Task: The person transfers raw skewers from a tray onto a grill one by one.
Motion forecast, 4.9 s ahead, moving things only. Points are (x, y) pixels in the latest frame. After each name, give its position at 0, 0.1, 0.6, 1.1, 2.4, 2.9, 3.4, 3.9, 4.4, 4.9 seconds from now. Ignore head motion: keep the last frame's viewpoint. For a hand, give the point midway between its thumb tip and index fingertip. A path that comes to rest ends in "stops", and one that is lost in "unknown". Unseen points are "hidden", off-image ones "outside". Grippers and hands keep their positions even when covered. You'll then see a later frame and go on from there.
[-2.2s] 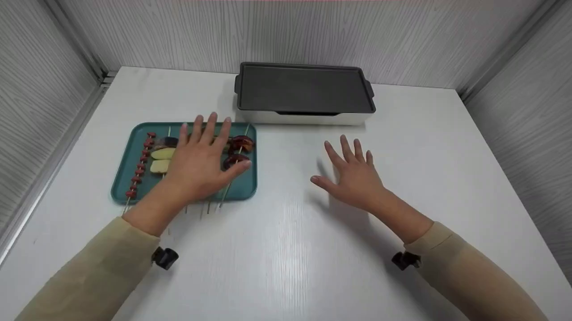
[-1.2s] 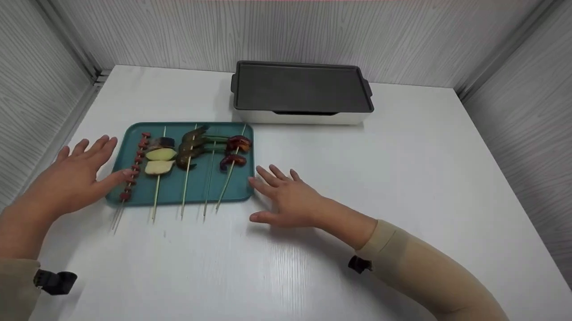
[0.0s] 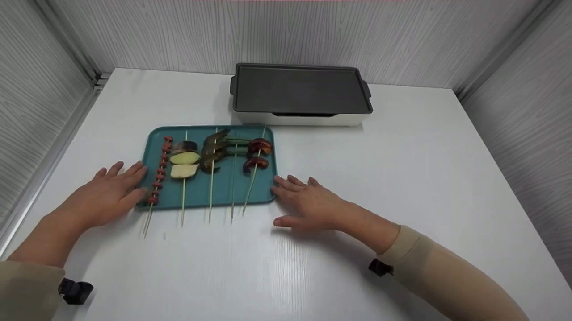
right hand: (269, 200) (269, 200) (267, 198) (266, 197) (265, 195) (264, 194) (260, 180) (251, 171) (245, 184) (246, 191)

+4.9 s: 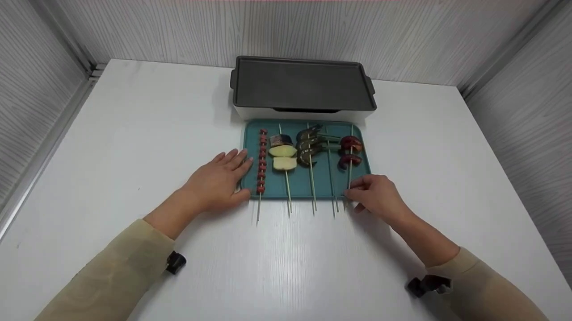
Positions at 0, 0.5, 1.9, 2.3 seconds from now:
dark red meat skewer: (350, 153) (354, 152) (370, 94) (360, 88)
right hand: (344, 187) (356, 181) (375, 125) (362, 112)

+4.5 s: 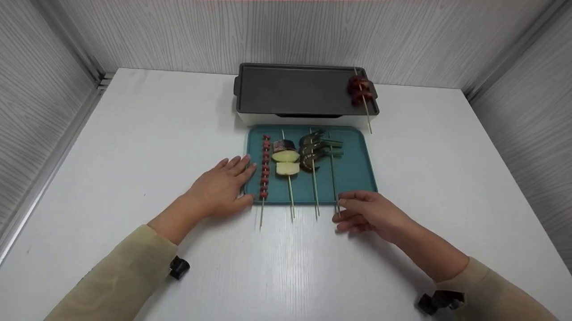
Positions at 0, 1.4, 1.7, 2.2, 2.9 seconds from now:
green pepper skewer: (332, 150) (348, 134) (347, 117) (344, 92) hidden
right hand: (336, 196) (354, 193) (353, 180) (347, 147) unknown

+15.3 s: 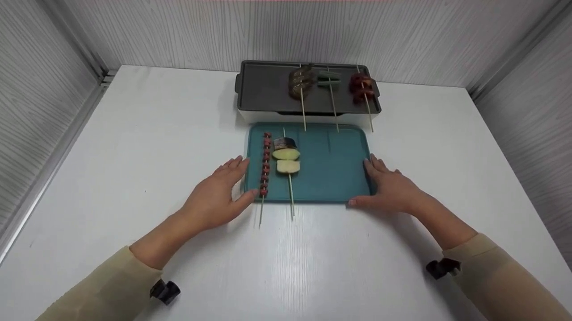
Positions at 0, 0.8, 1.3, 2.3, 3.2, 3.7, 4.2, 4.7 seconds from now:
small red sausage skewer: (265, 165) (265, 165) (266, 164) (266, 164) (265, 151) (261, 113) (253, 84) (250, 82)
left hand: (248, 171) (253, 205) (260, 208) (263, 207) (257, 201) (255, 166) (251, 130) (248, 117)

